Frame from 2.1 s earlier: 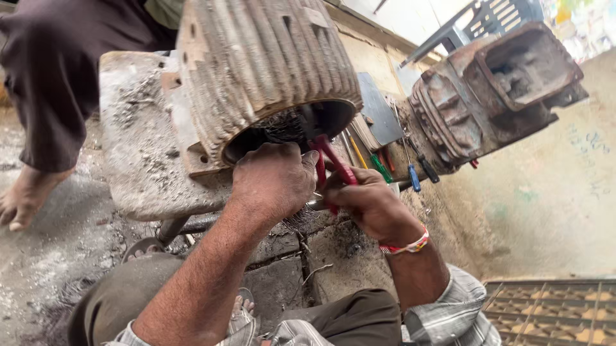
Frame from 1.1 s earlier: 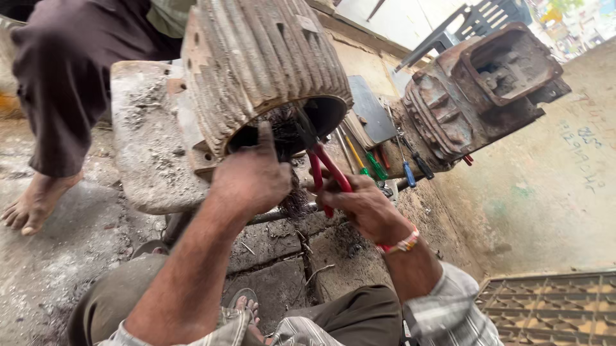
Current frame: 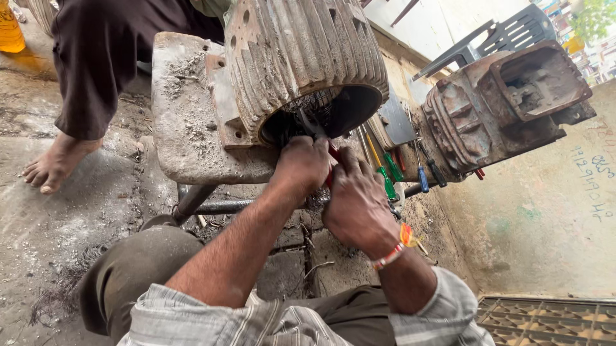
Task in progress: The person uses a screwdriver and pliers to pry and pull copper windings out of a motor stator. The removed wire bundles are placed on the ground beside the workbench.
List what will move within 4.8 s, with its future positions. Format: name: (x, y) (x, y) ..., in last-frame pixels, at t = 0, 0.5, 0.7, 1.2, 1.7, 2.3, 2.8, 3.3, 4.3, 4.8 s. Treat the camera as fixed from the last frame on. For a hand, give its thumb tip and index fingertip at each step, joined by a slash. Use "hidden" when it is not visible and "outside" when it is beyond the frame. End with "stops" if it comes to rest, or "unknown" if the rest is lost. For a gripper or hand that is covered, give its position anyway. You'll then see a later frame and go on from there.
red-handled pliers: (327, 146) (314, 127) (319, 131) (326, 133) (328, 145) (339, 138) (339, 148) (329, 136) (305, 125) (318, 132)
left hand: (321, 135)/(315, 156) (309, 118)/(325, 129) (307, 120)/(323, 130) (318, 128)/(333, 144) (333, 128)/(338, 143) (329, 124)/(344, 137) (340, 144)/(323, 172) (333, 138)/(317, 161) (315, 138)/(303, 157) (309, 143)/(298, 157)
right hand: (342, 195)/(339, 168) (326, 172)/(320, 136) (326, 177)/(321, 140) (338, 171)/(336, 144) (326, 190)/(325, 147) (346, 169)/(359, 158) (358, 161)/(348, 176) (324, 175)/(333, 148) (322, 160)/(322, 148) (324, 154)/(312, 158)

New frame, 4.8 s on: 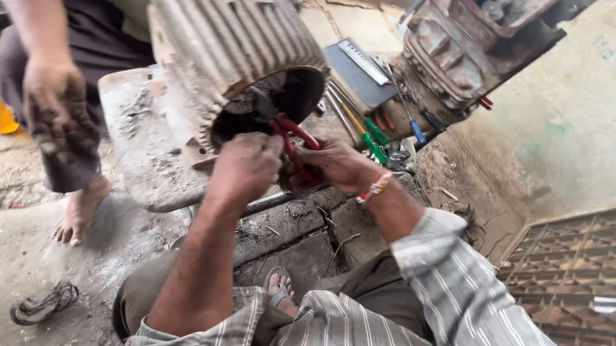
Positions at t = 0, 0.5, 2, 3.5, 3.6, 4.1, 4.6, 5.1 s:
red-handled pliers: (286, 130) (285, 131) (289, 116) (322, 135) stops
green-handled screwdriver with yellow sleeve: (355, 120) (355, 120) (355, 120) (355, 135) (353, 135) (361, 154) (370, 175) (343, 172)
bundle of dark copper windings: (292, 176) (289, 176) (287, 156) (259, 157) (257, 158) (253, 155) (249, 151) (249, 151)
left hand: (277, 144)/(275, 159) (268, 150)/(266, 159) (281, 166)/(268, 174) (297, 185)/(286, 162) (296, 186)/(284, 166) (306, 174)/(289, 168) (325, 138)/(326, 158) (311, 131)/(317, 144)
right hand: (296, 149)/(289, 156) (305, 157)/(305, 144) (296, 140)/(295, 148) (351, 159)/(365, 148) (353, 164)/(362, 154) (378, 180)/(373, 169) (414, 217)/(410, 199) (377, 213)/(379, 197)

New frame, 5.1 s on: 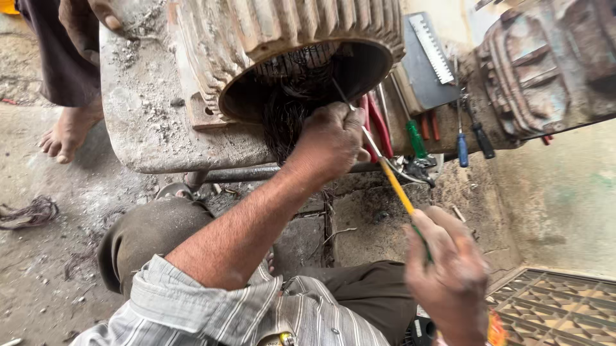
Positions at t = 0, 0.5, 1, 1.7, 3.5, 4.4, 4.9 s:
green-handled screwdriver with yellow sleeve: (393, 181) (351, 142) (360, 143) (314, 121) (489, 125) (396, 129) (375, 151)
bundle of dark copper windings: (283, 123) (283, 123) (283, 123) hidden (292, 114) (280, 94) (312, 156)
left hand: (364, 110)/(363, 126) (359, 157)/(355, 159) (351, 104)/(350, 127) (302, 72)/(324, 74) (377, 134)/(359, 104) (347, 111)/(313, 62) (317, 94)/(301, 73)
right hand: (411, 235)/(422, 218) (355, 186)/(361, 176) (384, 197)/(385, 165) (307, 219)/(342, 154) (611, 182)/(596, 184) (485, 163)/(459, 167) (436, 185)/(410, 185)

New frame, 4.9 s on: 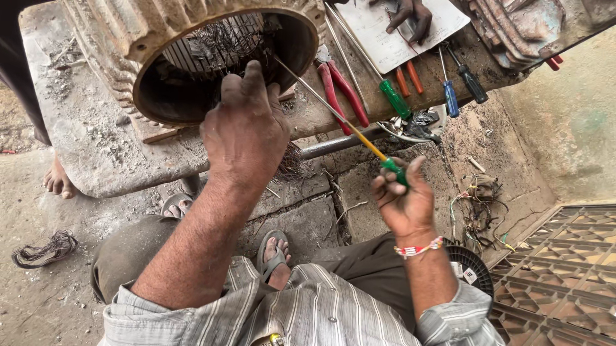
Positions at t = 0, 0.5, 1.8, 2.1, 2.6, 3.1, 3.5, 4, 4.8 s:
red-handled pliers: (335, 85) (335, 85) (329, 86) (330, 101) (287, 110) (258, 97) (252, 100) (259, 84) (284, 119)
green-handled screwdriver with yellow sleeve: (358, 135) (326, 114) (350, 65) stops
bundle of dark copper windings: (282, 154) (287, 156) (234, 101) (234, 101) (234, 101) (234, 101) (234, 101) (234, 101) (271, 160)
left hand: (272, 90)/(252, 71) (280, 101)/(242, 60) (319, 121)/(295, 118) (327, 127)/(298, 135) (317, 105)/(307, 112) (300, 116)/(290, 135) (281, 142)/(278, 139) (274, 166)/(275, 167) (271, 109)/(255, 106)
right hand: (423, 159)/(396, 165) (380, 183)/(365, 141) (335, 121)/(346, 101) (337, 137)/(343, 130) (334, 156)/(323, 144) (297, 136)/(295, 133) (299, 124)/(291, 129) (301, 121)/(298, 118) (343, 157)/(335, 157)

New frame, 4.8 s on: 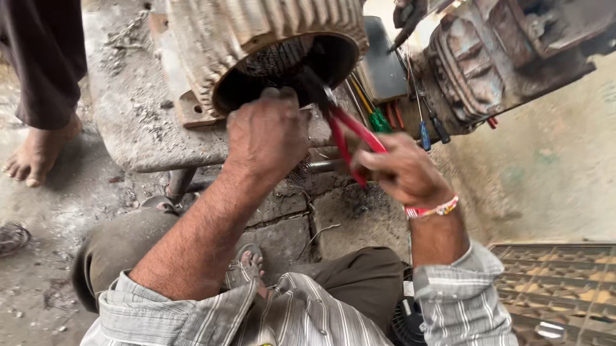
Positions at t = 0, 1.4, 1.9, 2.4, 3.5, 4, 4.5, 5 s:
red-handled pliers: (340, 123) (316, 228) (312, 224) (311, 227) (305, 232) (311, 218) (354, 205) (329, 116)
bundle of dark copper windings: (294, 163) (264, 136) (255, 122) (200, 126) (235, 149) (253, 130) (275, 105) (275, 105)
left hand: (304, 117)/(289, 113) (269, 57)/(276, 33) (258, 44)/(248, 53) (178, 25)/(167, 31) (246, 85)/(223, 75) (338, 161)/(346, 140) (362, 173)/(354, 158) (320, 114)/(317, 123)
right hand: (369, 165)/(357, 166) (314, 235)/(309, 236) (310, 237)/(305, 238) (304, 238)/(302, 242) (297, 241)/(299, 247) (307, 233)/(300, 228) (350, 245)/(348, 221) (359, 165)/(355, 128)

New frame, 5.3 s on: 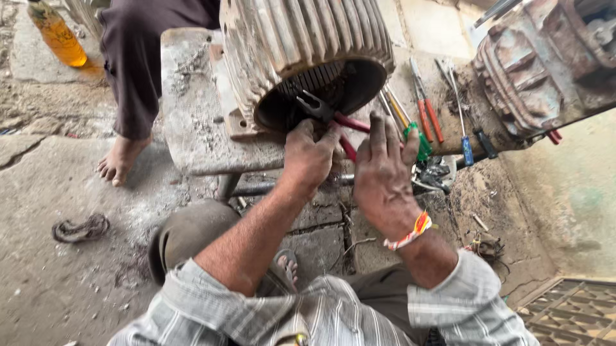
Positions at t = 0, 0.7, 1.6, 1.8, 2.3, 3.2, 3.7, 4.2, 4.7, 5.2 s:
red-handled pliers: (337, 121) (337, 119) (348, 121) (340, 115) (347, 112) (343, 120) (334, 123) (341, 130) (380, 174) (364, 137)
green-handled screwdriver with yellow sleeve: (397, 108) (397, 108) (397, 108) (397, 108) (397, 108) (397, 108) (397, 108) (397, 108) (397, 108) (394, 123)
bundle of dark copper windings: (299, 115) (299, 115) (310, 148) (310, 149) (313, 148) (299, 125) (297, 122) (302, 119) (332, 177) (320, 180)
left hand: (336, 128)/(335, 129) (338, 123)/(336, 129) (335, 140)/(320, 144) (336, 139)/(323, 144) (330, 139)/(314, 139) (335, 140)/(323, 125) (334, 134)/(322, 133) (334, 138)/(323, 133) (344, 133)/(338, 99) (328, 132)/(324, 112)
right hand: (370, 155)/(373, 132) (354, 154)/(360, 137) (357, 159)/(359, 150) (373, 161)/(367, 121) (355, 156)/(361, 160) (361, 154)/(366, 135) (356, 177)/(350, 153) (354, 167)/(357, 150) (384, 203)/(381, 207) (391, 153)/(398, 142)

